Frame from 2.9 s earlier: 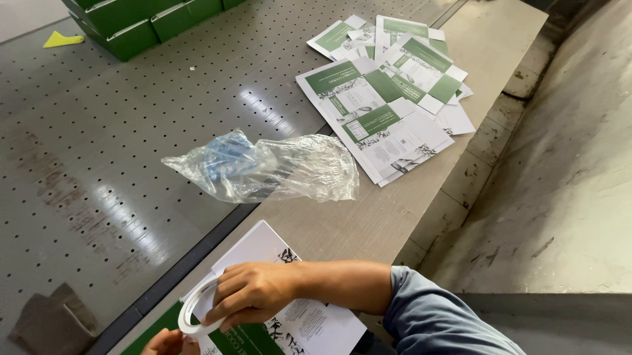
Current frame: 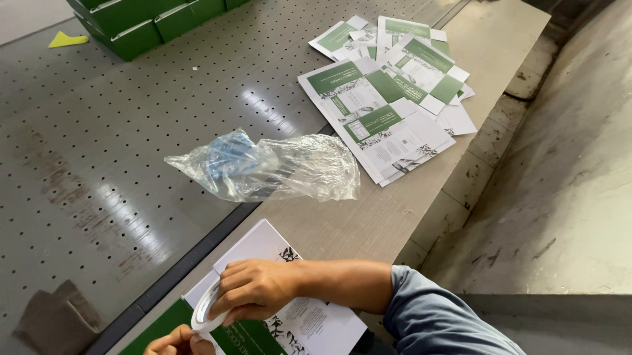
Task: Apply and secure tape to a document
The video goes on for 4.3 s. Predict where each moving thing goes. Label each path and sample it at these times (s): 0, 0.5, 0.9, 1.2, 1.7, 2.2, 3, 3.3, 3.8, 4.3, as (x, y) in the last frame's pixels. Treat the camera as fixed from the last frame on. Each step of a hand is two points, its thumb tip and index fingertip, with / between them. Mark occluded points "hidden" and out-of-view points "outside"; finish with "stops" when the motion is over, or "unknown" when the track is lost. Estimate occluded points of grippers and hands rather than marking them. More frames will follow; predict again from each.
white tape roll: (211, 307) (211, 309) (216, 322) (212, 310) stops

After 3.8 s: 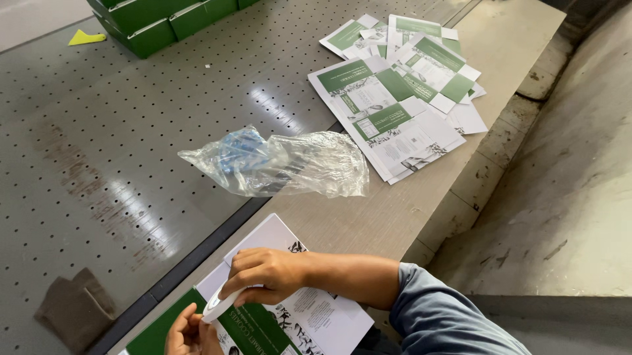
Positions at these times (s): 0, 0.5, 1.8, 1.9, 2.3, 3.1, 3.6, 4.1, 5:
white tape roll: (221, 300) (221, 299) (220, 300) (221, 301) (221, 300) (221, 300) (221, 301) (222, 301) (224, 318)
left hand: (209, 322)/(191, 307) (209, 324)/(204, 305) (199, 317)/(198, 305) (201, 317)/(198, 306) (203, 320)/(198, 306) (201, 324)/(203, 307) (203, 323)/(192, 309) (200, 320)/(197, 311) (230, 321)/(228, 313)

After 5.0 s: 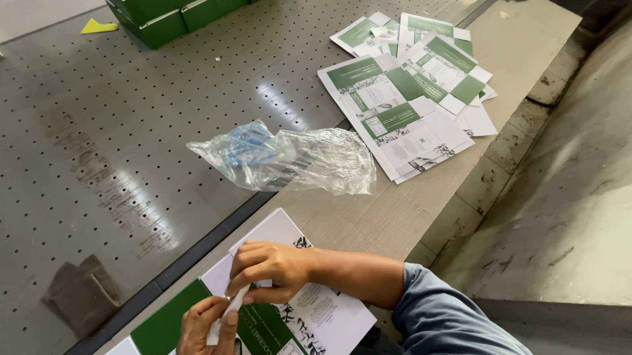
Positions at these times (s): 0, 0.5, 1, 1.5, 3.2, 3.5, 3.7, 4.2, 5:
white tape roll: (229, 310) (248, 300) (247, 297) (244, 297) (266, 306) (264, 301) (241, 295) (204, 298) (188, 314)
left hand: (234, 313)/(232, 305) (249, 331)/(259, 321) (250, 330)/(242, 295) (244, 321)/(242, 294) (257, 338)/(265, 316) (264, 328)/(265, 306) (256, 314)/(245, 293) (229, 303)/(212, 293) (231, 307)/(209, 306)
right hand: (243, 300)/(227, 296) (248, 291)/(227, 286) (246, 285)/(226, 279) (242, 284)/(226, 277) unknown

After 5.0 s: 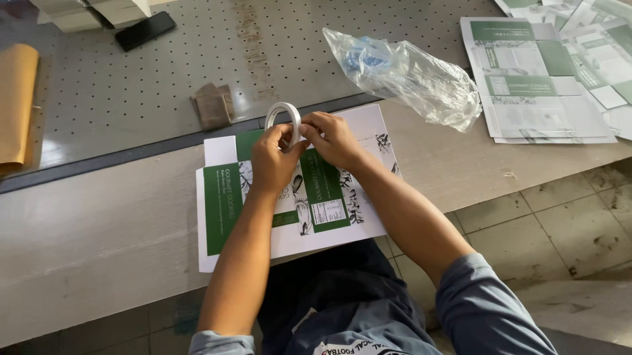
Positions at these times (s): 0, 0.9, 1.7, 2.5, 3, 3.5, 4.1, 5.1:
white tape roll: (282, 126) (298, 112) (294, 119) (293, 119) (289, 115) (294, 115) (289, 111) (283, 119)
left hand: (310, 143)/(297, 132) (282, 127)/(289, 117) (274, 131)/(266, 124) (274, 129)/(267, 123) (269, 125)/(264, 120) (275, 128)/(270, 124) (268, 127)/(264, 121) (292, 136)/(273, 124)
right hand: (299, 125)/(298, 127) (311, 113)/(314, 92) (313, 117)/(315, 100) (311, 124)/(312, 97) (311, 117)/(308, 94) (314, 114)/(313, 104) (311, 124)/(308, 104) (308, 126)/(304, 106)

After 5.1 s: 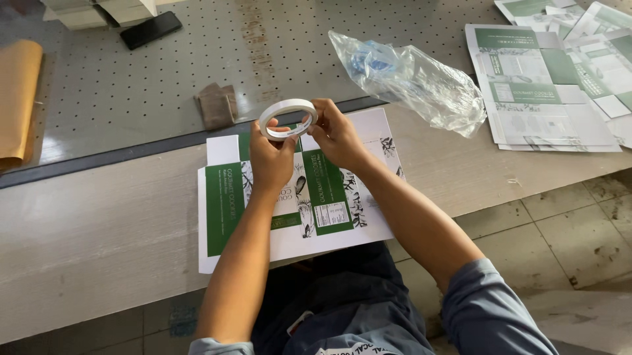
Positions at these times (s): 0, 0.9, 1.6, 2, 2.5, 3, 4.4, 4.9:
white tape roll: (287, 119) (293, 119) (289, 122) (290, 121) (290, 121) (291, 122) (313, 127) (310, 128)
left hand: (296, 137)/(277, 124) (290, 143)/(266, 117) (287, 138)/(276, 122) (289, 140)/(278, 120) (287, 140)/(278, 121) (288, 141)/(279, 122) (294, 143)/(291, 128) (292, 142)/(289, 133)
right hand: (312, 127)/(309, 107) (306, 141)/(307, 129) (307, 141)/(305, 128) (306, 140)/(307, 129) (308, 141)/(307, 131) (301, 140)/(307, 130) (302, 145)/(300, 143) (301, 144)/(294, 134)

